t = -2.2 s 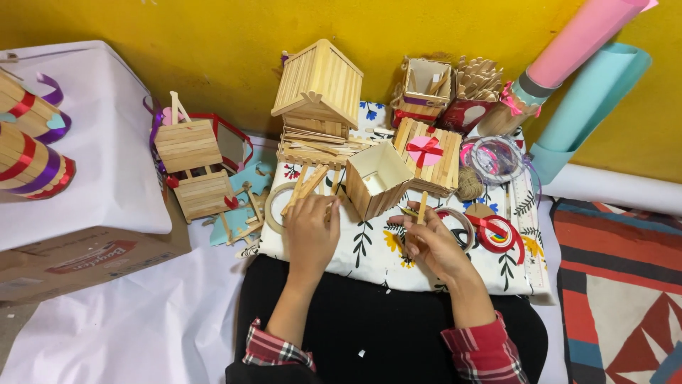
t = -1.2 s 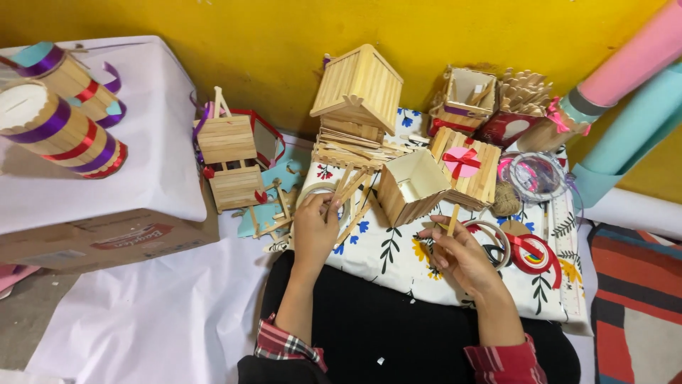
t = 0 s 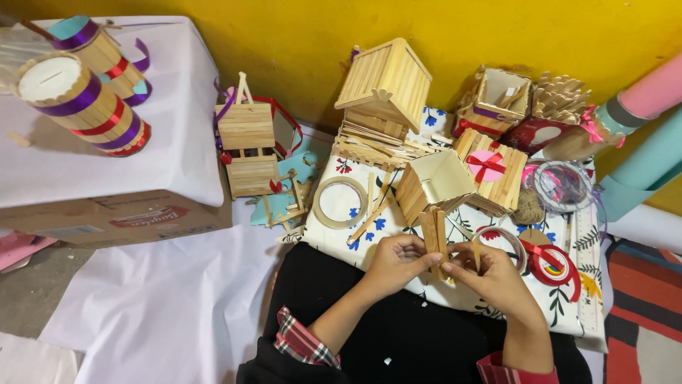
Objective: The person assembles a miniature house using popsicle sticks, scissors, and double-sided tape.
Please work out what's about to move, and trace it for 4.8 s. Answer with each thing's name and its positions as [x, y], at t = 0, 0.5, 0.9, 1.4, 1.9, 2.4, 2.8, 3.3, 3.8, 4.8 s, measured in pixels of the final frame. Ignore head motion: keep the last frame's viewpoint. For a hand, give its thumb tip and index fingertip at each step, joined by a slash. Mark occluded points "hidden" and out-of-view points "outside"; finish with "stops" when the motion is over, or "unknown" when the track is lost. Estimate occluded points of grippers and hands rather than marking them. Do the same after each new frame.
wooden popsicle stick: [476, 256] [518, 260] [564, 254] [554, 254] [496, 257] [539, 256] [504, 256] hidden hidden hidden
wooden popsicle stick: [441, 237] [484, 243] [516, 248] [512, 240] [521, 243] stops
wooden popsicle stick: [427, 237] [441, 248] [446, 242] hidden hidden hidden [415, 235] stops
wooden popsicle stick: [434, 240] [447, 255] [452, 243] [447, 255] [456, 255] [474, 247] [447, 251] [445, 251] [445, 251] [449, 241]
left hand: [437, 260]/[428, 258] [448, 264]/[443, 259] [422, 243]/[438, 240] [437, 252]/[444, 252] [442, 253]/[449, 247] [417, 243]/[414, 242] [431, 251]/[433, 242] [428, 242]/[428, 253] [425, 241]/[427, 251] [424, 236]/[425, 250]
right hand: [447, 268]/[448, 254] [492, 272]/[487, 265] [533, 256]/[534, 250] [531, 253]/[528, 249] [478, 263]/[475, 256] [510, 259]/[509, 256] [479, 262]/[480, 261] [450, 258]/[452, 256] [452, 258]/[450, 254] [456, 243]/[457, 245]

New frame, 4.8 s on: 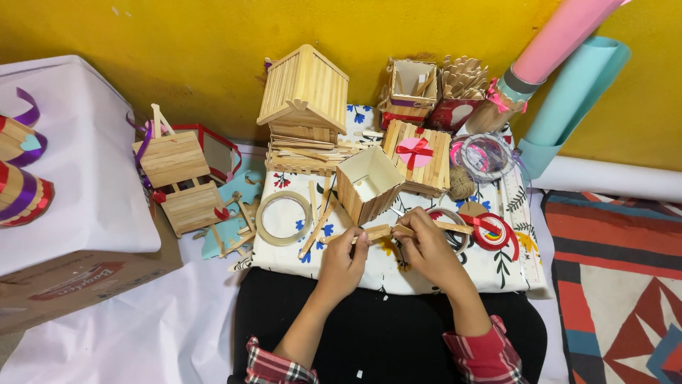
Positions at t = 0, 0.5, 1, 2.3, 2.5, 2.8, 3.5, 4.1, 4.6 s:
wooden popsicle stick: hidden hidden hidden [447, 216] [471, 209] [465, 209] [463, 218] [470, 220] [463, 231]
wooden popsicle stick: [389, 231] [387, 233] [386, 236] [395, 233] [395, 230] [395, 239] [403, 227] [409, 230] [398, 242]
left hand: [364, 233]/[370, 245] [364, 234]/[371, 245] [364, 232]/[371, 244] [368, 234]/[373, 244] [370, 235]/[375, 244] [378, 240]/[382, 241] [372, 244]/[383, 230] [380, 243]/[380, 239] [386, 249]/[389, 246]
right hand: [397, 231]/[398, 234] [387, 235]/[390, 235] [392, 240]/[391, 237] [439, 221]/[435, 218] [463, 213]/[459, 212] [459, 211]/[457, 210] [452, 223]/[457, 221] [447, 222]/[445, 215] [437, 240]/[435, 234]

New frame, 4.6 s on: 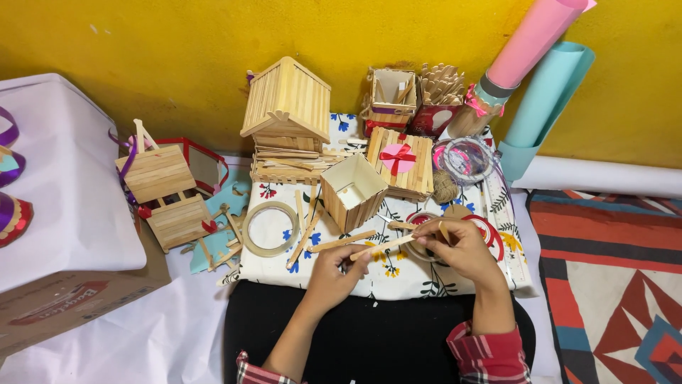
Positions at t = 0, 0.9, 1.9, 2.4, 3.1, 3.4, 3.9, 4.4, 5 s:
wooden popsicle stick: [445, 234] [430, 233] [396, 239] [379, 244] [387, 240] [391, 242] [385, 243] stops
wooden popsicle stick: [383, 247] [377, 236] [372, 264] [380, 270] [375, 270] [377, 271] [377, 275] [360, 281] [360, 281]
left hand: [371, 255]/[374, 252] [368, 257]/[374, 252] [362, 249]/[363, 244] [362, 251]/[365, 239] [355, 242]/[358, 241] [356, 243]/[359, 241] [372, 259]/[367, 241] [364, 253]/[361, 241] [364, 254]/[361, 241]
right hand: [421, 244]/[418, 238] [401, 235]/[402, 217] [389, 243]/[381, 244] [383, 251]/[376, 248] [414, 233]/[410, 217] [402, 253]/[398, 235] [399, 246]/[398, 243] [384, 249]/[384, 242] [383, 248]/[382, 241]

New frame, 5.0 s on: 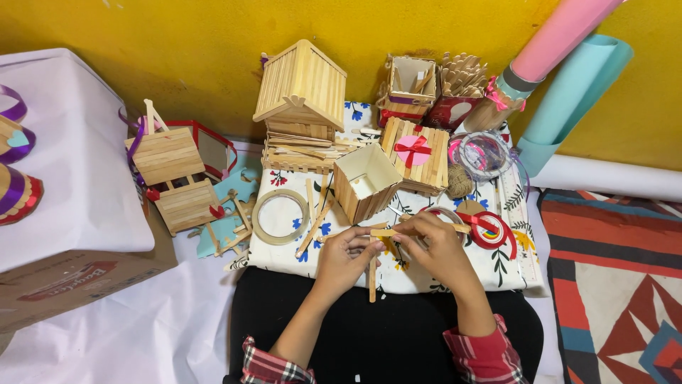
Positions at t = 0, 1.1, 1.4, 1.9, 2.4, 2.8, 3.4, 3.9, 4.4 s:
wooden popsicle stick: [394, 234] [398, 233] [396, 234] [399, 230] [401, 223] [398, 227] [390, 230] [405, 219] [409, 219]
wooden popsicle stick: [372, 271] [364, 272] [364, 271] [368, 269] [377, 266] [378, 267] [374, 265] [375, 253] [374, 252]
left hand: [378, 244]/[374, 231] [367, 235]/[370, 235] [368, 234]/[371, 236] [368, 235]/[372, 235] [378, 245]/[376, 232] [378, 246]/[376, 232] [377, 248]/[376, 234] [376, 242]/[376, 236] [374, 241]/[372, 237]
right hand: [398, 239]/[397, 232] [433, 228]/[431, 226] [427, 236]/[426, 231] [415, 242]/[415, 223] [422, 225]/[421, 215] [404, 231]/[404, 218] [388, 236]/[385, 231] [412, 223]/[410, 214] [445, 223]/[444, 216]

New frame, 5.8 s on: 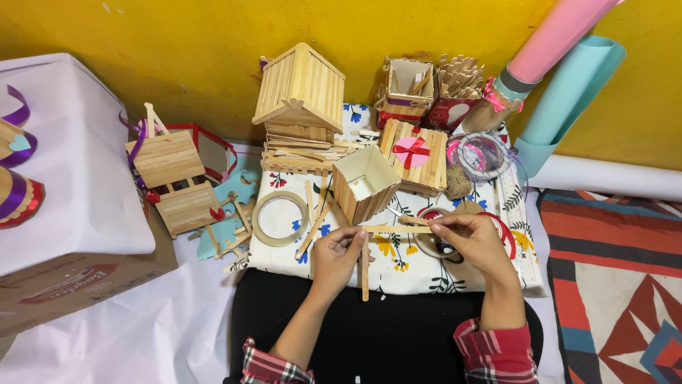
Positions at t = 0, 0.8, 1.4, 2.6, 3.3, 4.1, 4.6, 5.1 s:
wooden popsicle stick: [399, 229] [401, 225] [409, 222] [374, 241] [373, 242] [364, 246] stops
wooden popsicle stick: [364, 266] [366, 262] [390, 266] [395, 273] [399, 275] [413, 287] [387, 283] [387, 283]
left hand: [366, 232]/[368, 228] [364, 231]/[365, 228] [375, 244]/[374, 239] [328, 223]/[322, 219] [361, 232]/[347, 229] [365, 214]/[331, 175] [324, 215]/[314, 195] [314, 216]/[312, 210]
right hand: [435, 233]/[432, 224] [435, 226]/[436, 214] [395, 266]/[395, 260] [406, 271]/[405, 267] [407, 268]/[406, 268] [419, 271]/[418, 274] [409, 254]/[406, 249] [405, 246]/[403, 242]

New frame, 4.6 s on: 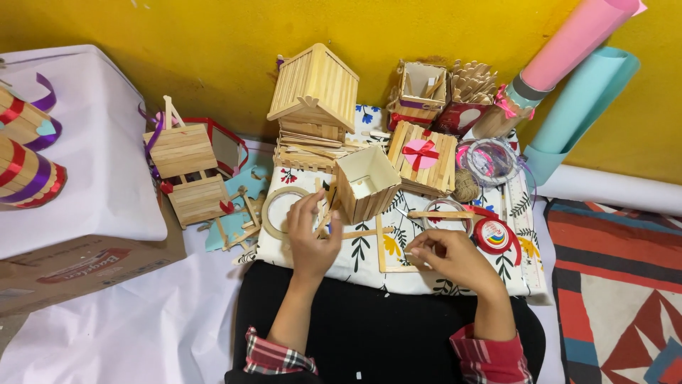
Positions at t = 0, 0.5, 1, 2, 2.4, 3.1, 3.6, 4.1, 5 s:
wooden popsicle stick: [325, 219] hidden hidden hidden [321, 207] [340, 218] [342, 217] [341, 219] [347, 218]
wooden popsicle stick: [319, 190] [319, 190] [319, 190] hidden hidden hidden hidden [304, 181] [411, 238]
left hand: [335, 211]/[326, 191] [324, 212]/[322, 206] [321, 207]/[312, 200] [327, 201]/[322, 198] [307, 196]/[305, 183] [329, 207]/[323, 192] [321, 204]/[318, 201] [307, 196]/[309, 194] [397, 258]/[400, 257]
right hand: [416, 254]/[413, 249] [413, 246]/[410, 242] [412, 246]/[409, 242] [408, 249]/[405, 247] [409, 249]/[405, 246] [355, 253]/[363, 245] [368, 247]/[367, 241] [366, 237]/[365, 238] [410, 233]/[411, 242]

